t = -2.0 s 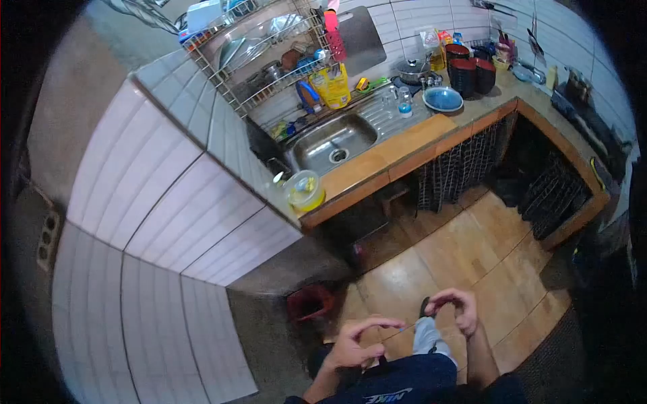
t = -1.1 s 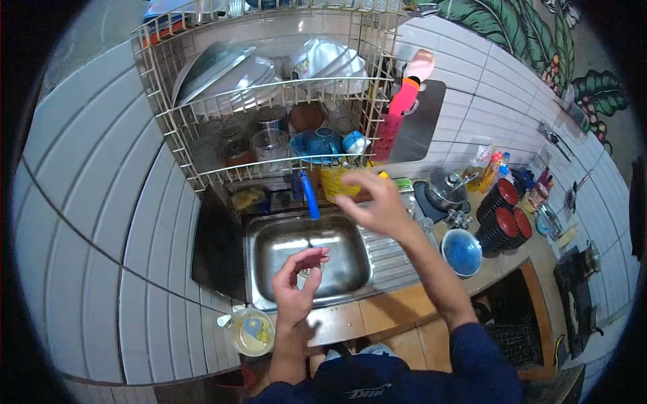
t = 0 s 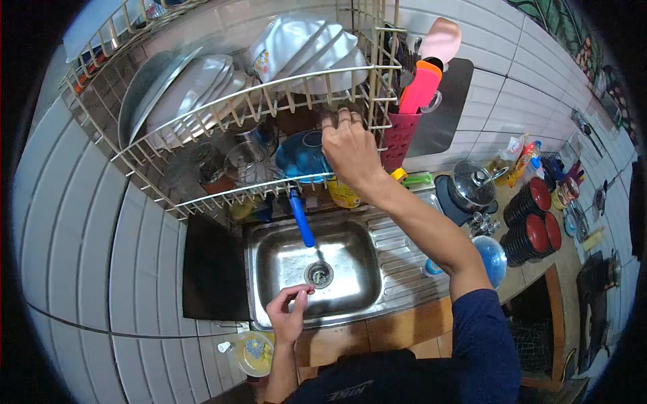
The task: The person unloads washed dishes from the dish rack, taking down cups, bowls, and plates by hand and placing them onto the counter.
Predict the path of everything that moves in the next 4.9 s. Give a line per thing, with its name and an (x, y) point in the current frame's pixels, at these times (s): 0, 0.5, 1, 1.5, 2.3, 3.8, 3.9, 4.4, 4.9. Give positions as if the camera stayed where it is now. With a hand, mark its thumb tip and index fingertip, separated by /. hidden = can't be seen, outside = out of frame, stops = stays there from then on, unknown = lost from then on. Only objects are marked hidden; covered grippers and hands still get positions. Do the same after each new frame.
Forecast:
clear drinking glass: (341, 116) (348, 202) (455, 237) (409, 215) (411, 209) stops
clear glass tumbler: hidden hidden hidden hidden hidden (292, 231) (342, 271) (420, 327) (463, 273)
left hand: (302, 292)/(306, 288) (307, 241)/(303, 222) (369, 274)/(372, 269) (343, 271)/(345, 264) (342, 90)/(329, 65) (295, 197)/(299, 193) (344, 250)/(333, 227) (417, 334)/(411, 295) (412, 281)/(401, 260)
right hand: (334, 139)/(334, 121) (366, 233)/(367, 199) (450, 243)/(459, 228) (403, 211)/(414, 201) (404, 208)/(409, 198) (405, 295)/(409, 285) (407, 309)/(412, 290) (413, 332)/(425, 309) (456, 277)/(470, 266)

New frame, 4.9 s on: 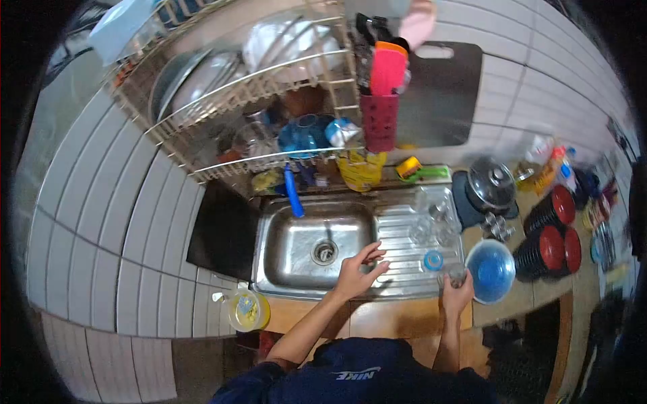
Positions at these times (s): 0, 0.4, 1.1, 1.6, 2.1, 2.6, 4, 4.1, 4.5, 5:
small blue and white cup: (343, 132) (343, 132) (343, 132) (343, 132) hidden hidden (350, 268) (368, 289) (428, 307) (444, 302)
left hand: (387, 266)/(380, 243) (348, 247)/(344, 235) (316, 260)/(316, 251) (276, 168)/(266, 151) (301, 131)/(290, 115) (313, 134)/(294, 120) (317, 132)/(292, 128) (318, 132)/(291, 126) (318, 129)/(289, 119) (323, 131)/(287, 116)
right hand: (448, 277)/(467, 268) (444, 271)/(464, 265) (442, 275)/(463, 272) (306, 199)/(304, 184) (312, 134)/(314, 130) (327, 135)/(331, 121) (341, 275)/(362, 256) (359, 292)/(380, 277) (420, 304)/(439, 302) (435, 299)/(455, 299)

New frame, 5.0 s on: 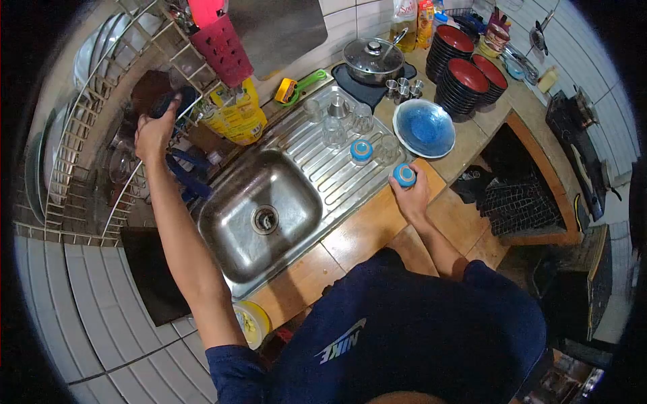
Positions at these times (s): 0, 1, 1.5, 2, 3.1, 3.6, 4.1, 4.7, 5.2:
small blue and white cup: (403, 177) (380, 95) (382, 101) (380, 103) hidden hidden hidden hidden hidden
large blue cup: (167, 105) (164, 108) (154, 103) (138, 107) (133, 265) (147, 298) (157, 298) (166, 300) (160, 292)
blue saucer: (188, 100) (188, 100) (188, 100) (188, 100) (188, 100) (172, 116) (172, 108) (146, 116) (135, 113)
left hand: (177, 100)/(141, 116) (180, 105)/(150, 120) (169, 98)/(141, 117) (163, 99)/(113, 114) (138, 278)/(135, 272) (151, 315)/(151, 298) (163, 315)/(160, 298) (172, 317)/(168, 302) (165, 313)/(160, 291)
right hand: (393, 179)/(411, 166) (373, 95)/(384, 81) (376, 104)/(383, 90) (375, 108)/(380, 91) (171, 117)/(168, 110) (187, 104)/(192, 95) (182, 85)/(191, 84) (152, 100)/(152, 75) (157, 105)/(145, 100)

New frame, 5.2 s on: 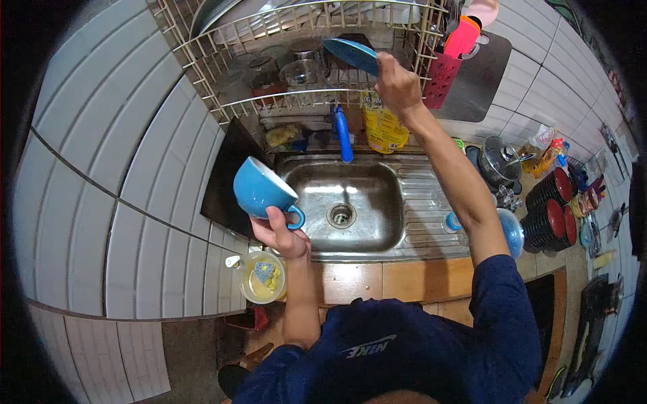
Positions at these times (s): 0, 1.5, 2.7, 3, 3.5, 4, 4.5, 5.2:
large blue cup: (264, 191) (563, 300) (587, 251) (583, 243) (577, 225) (574, 223) (570, 225) (595, 229)
blue saucer: (354, 56) (543, 313) (570, 236) (568, 228) (570, 225) (576, 224) (578, 225) (594, 234)
left hand: (260, 210)/(258, 190) (562, 314)/(562, 277) (577, 255)/(575, 248) (574, 243)/(572, 241) (571, 223)/(566, 225) (568, 220)/(564, 220) (565, 222)/(560, 221) (585, 262)/(583, 262)
right hand: (381, 70)/(382, 58) (549, 321)/(550, 321) (572, 241)/(572, 243) (570, 230)/(569, 233) (567, 233)/(567, 233) (570, 232)/(569, 233) (570, 231)/(570, 233) (568, 267)/(568, 266)

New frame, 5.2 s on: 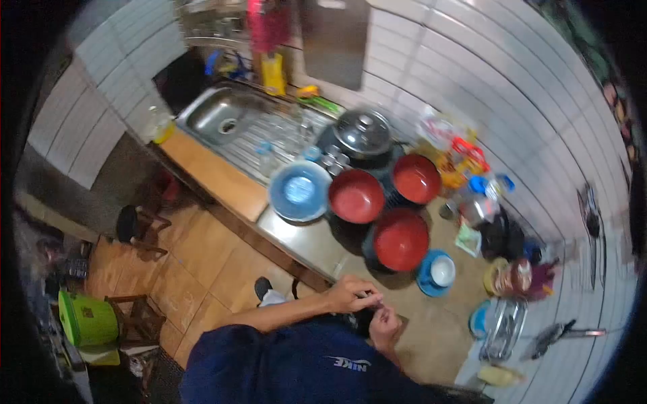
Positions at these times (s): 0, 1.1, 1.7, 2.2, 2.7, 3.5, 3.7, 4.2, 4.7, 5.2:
wide clear glass cup: hidden (191, 32) (204, 27) (220, 25) (212, 23) (206, 23) stops
glass with brown band: hidden (207, 31) (207, 31) (207, 31) (207, 31) (215, 28) (225, 30) (219, 28) (222, 29) (228, 29)
left hand: (378, 297)/(377, 297) (130, 157)/(133, 162) (163, 98)/(163, 103) (169, 83)/(169, 88) (172, 73)/(173, 77) (191, 27)/(193, 28) (196, 28)/(197, 28) (198, 29)/(201, 29) (195, 29)/(198, 30) outside
right hand: (381, 304)/(385, 305) (192, 42)/(200, 39) (203, 35)/(232, 24) (228, 31)/(246, 21) (227, 28)/(245, 22) (203, 33)/(215, 31) (216, 34)/(224, 33) (204, 32)/(220, 27) (203, 32)/(222, 21) outside

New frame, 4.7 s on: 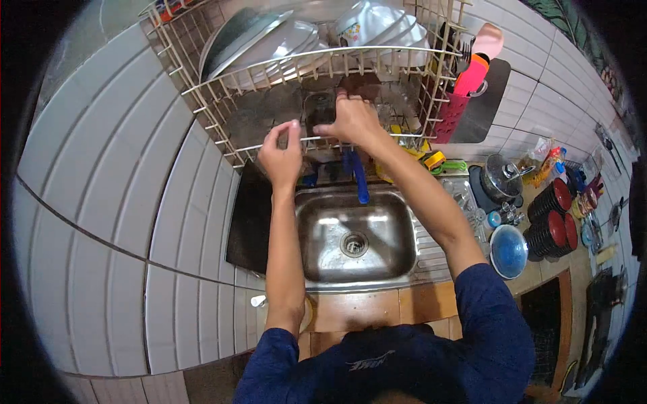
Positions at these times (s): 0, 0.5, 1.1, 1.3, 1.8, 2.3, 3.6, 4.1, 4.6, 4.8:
stack of white bowls: (382, 32) (382, 32) (380, 30) (370, 29) (372, 29) (368, 25) (361, 24) (361, 21) (366, 19) (367, 19)
left hand: (297, 122)/(291, 124) (372, 6)/(343, 14) (382, 32)/(365, 37) (365, 13)/(361, 31) (355, 1)/(362, 17) (348, 0)/(359, 11) outside/(346, 12) outside/(346, 6) outside/(357, 8) outside/(366, 12)
right hand: (320, 127)/(345, 98) (376, 10)/(408, 17) (361, 1)/(388, 19) (363, 0)/(387, 11) (357, 1)/(391, 4) (356, 5)/outside (353, 12)/(394, 7) (354, 13)/outside (358, 8)/outside (362, 10)/outside

